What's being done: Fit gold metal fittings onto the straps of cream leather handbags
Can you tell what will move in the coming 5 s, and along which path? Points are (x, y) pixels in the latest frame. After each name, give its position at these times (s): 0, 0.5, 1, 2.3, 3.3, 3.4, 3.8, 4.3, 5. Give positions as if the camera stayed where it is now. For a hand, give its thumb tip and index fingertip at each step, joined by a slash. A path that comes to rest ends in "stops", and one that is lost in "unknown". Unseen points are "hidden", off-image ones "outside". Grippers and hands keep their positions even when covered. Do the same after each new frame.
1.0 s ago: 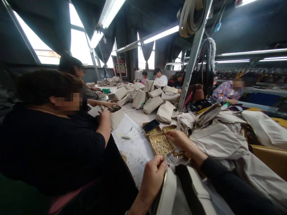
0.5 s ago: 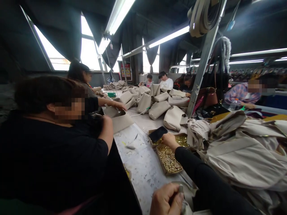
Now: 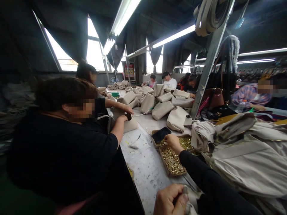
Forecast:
small gold metal fitting: hidden (181, 140) (239, 208) outside hidden hidden hidden hidden hidden
right hand: (164, 141)/(166, 140) (181, 138)/(180, 138) outside/(236, 209) outside outside outside outside unknown

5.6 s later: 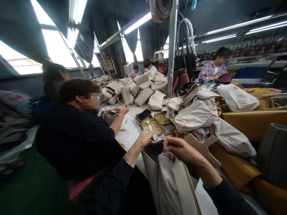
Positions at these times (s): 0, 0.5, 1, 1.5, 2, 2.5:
cream leather handbag: (173, 180) (174, 182) (168, 177) (168, 177) (172, 179) (173, 183)
left hand: (156, 129)/(157, 139) (156, 148)/(159, 145) (157, 138)/(156, 137) (159, 137)/(158, 139) (163, 137)/(159, 142) (162, 138)/(158, 141)
right hand: (165, 148)/(167, 149) (164, 146)/(165, 148) (166, 137)/(167, 139) (167, 136)/(167, 138) (167, 142)/(166, 144) (166, 144)/(164, 147)

